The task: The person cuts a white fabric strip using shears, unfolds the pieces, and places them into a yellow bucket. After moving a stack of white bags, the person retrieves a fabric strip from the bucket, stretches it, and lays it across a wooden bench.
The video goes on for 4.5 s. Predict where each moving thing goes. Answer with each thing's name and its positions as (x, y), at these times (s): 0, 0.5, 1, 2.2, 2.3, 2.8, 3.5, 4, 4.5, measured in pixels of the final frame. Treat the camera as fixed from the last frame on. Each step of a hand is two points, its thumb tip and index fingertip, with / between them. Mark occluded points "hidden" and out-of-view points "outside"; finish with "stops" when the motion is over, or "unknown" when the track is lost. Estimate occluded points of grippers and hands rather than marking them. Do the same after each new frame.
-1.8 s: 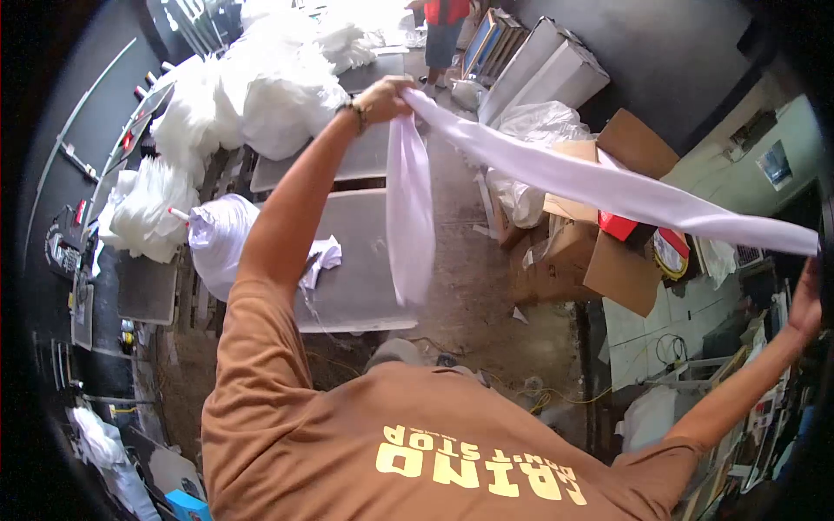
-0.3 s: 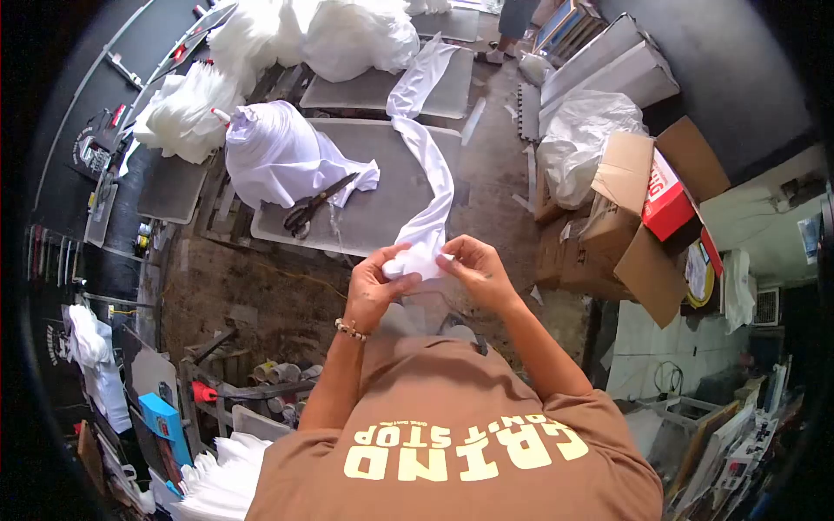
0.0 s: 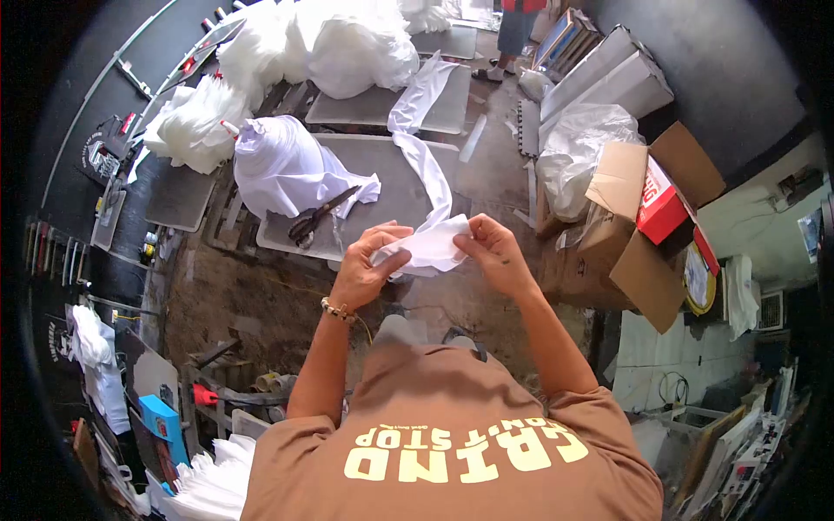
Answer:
white fabric strip: (424, 169) (420, 173) (270, 1) (388, 209) (386, 208) (388, 151) (373, 79) outside (372, 20)
left hand: (409, 252)/(404, 245) (375, 225)/(377, 217) unknown
right hand: (457, 236)/(459, 235) (473, 205)/(470, 198) unknown

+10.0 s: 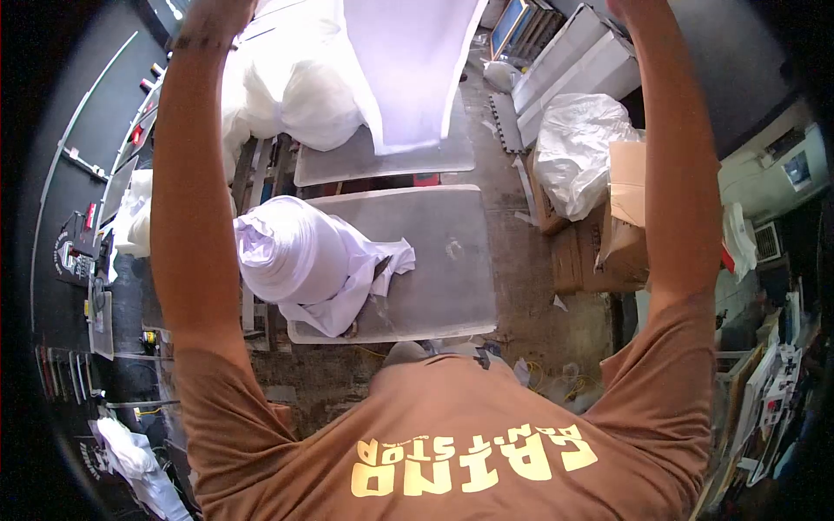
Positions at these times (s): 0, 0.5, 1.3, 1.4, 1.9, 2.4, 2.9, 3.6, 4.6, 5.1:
white fabric strip: (410, 65) (443, 234) (452, 245) (449, 235) (439, 211) (438, 211) (440, 208) (444, 140) (443, 242) (443, 241)
left hand: outside (399, 313)/(402, 306) (417, 304)/(420, 299) (415, 253)/(415, 250) (413, 160)/(410, 156) (426, 252)/(428, 241) (416, 248)/(422, 243) (400, 116)/(403, 112) (422, 220)/(418, 218) (410, 209)/(405, 204)
right hand: outside (518, 288)/(514, 281) (502, 292)/(500, 289) (495, 243)/(492, 240) (468, 153)/(468, 150) (473, 259)/(472, 241) (485, 243)/(484, 238) (510, 120)/(506, 116) (477, 213)/(476, 208) (472, 204)/(472, 195)

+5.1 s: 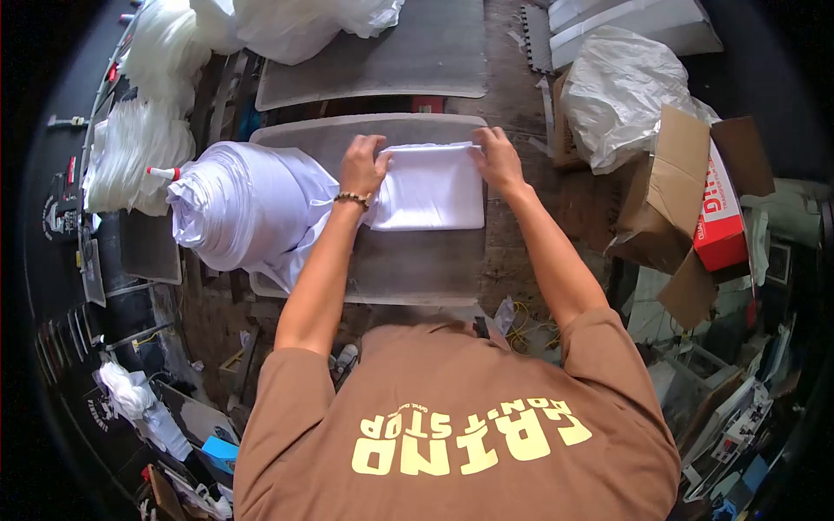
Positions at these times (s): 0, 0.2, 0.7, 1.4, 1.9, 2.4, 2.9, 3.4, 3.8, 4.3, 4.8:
black metal shears: (345, 221) (345, 221) (345, 221) (318, 252) (300, 290) (366, 336) (431, 289) (437, 263) (438, 262) (440, 262) (439, 253)
left hand: (386, 148)/(381, 140) (330, 209)/(327, 202) (291, 279)/(284, 271) (305, 282)/(296, 275) (293, 321)/(286, 298) (374, 365)/(360, 330) (445, 322)/(427, 298) (453, 300)/(434, 278) (455, 299)/(435, 278) (457, 300)/(438, 279) (454, 295)/(441, 269)
right hand: (472, 147)/(474, 134) (470, 188)/(474, 179) (450, 285)/(451, 284) (455, 313)/(455, 310) (445, 249)/(445, 236) (449, 243)/(452, 232) (451, 228)/(451, 224) (452, 228)/(451, 223) (450, 224)/(444, 230) (445, 218)/(440, 222) (445, 220)/(438, 226)

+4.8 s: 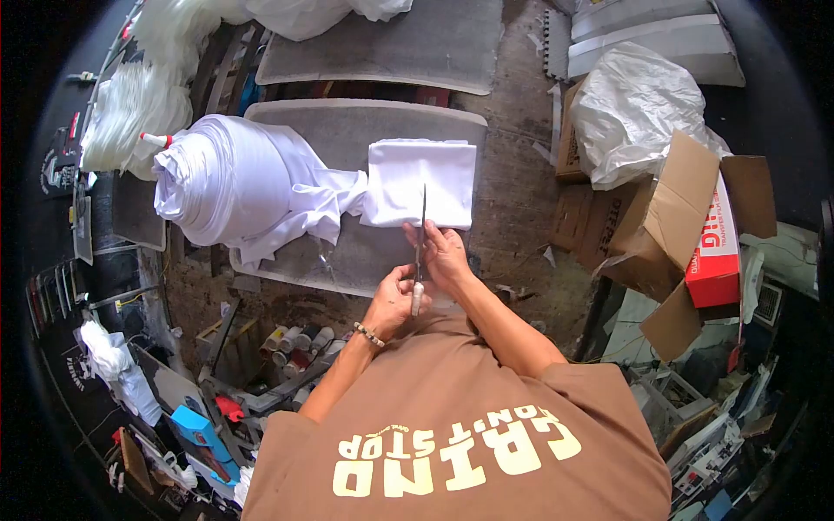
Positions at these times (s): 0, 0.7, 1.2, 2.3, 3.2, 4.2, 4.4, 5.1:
black metal shears: (420, 251) (420, 248) (420, 245) (418, 229) (417, 216) (417, 210) stops
left hand: (429, 297)/(419, 268) (430, 292)/(421, 263) (428, 287)/(423, 258) (429, 267)/(423, 241) (433, 247)/(410, 226) (431, 241)/(405, 220) (425, 248)/(404, 224) (424, 250)/(406, 228)

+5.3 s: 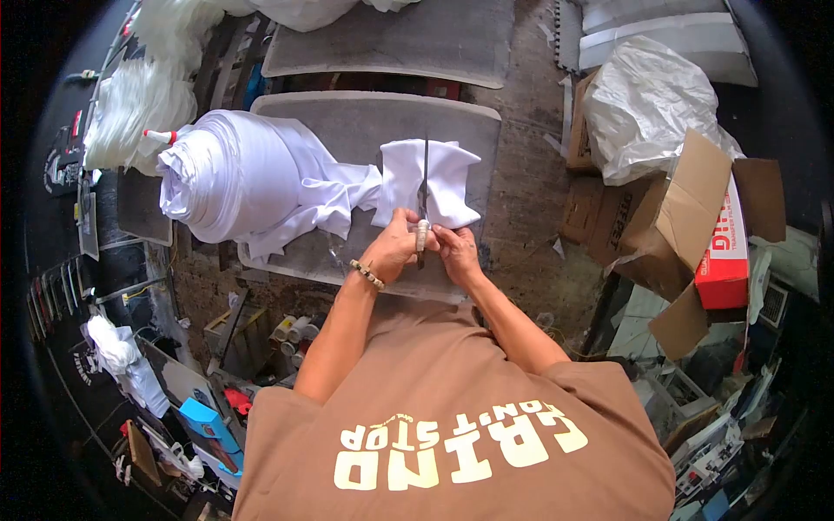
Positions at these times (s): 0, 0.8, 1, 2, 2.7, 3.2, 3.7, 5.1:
left hand: (435, 240)/(418, 219) (426, 259)/(410, 235) (425, 260)/(408, 235) (421, 255)/(420, 218) (415, 258)/(422, 223) (416, 254)/(421, 219) (414, 251)/(423, 218) (425, 252)/(429, 215)
right hand: (438, 222)/(434, 217) (438, 171)/(452, 126) (435, 173)/(444, 132) (433, 168)/(438, 131) (442, 168)/(453, 126) (444, 170)/(453, 125) (448, 168)/(439, 122) (452, 191)/(429, 179)

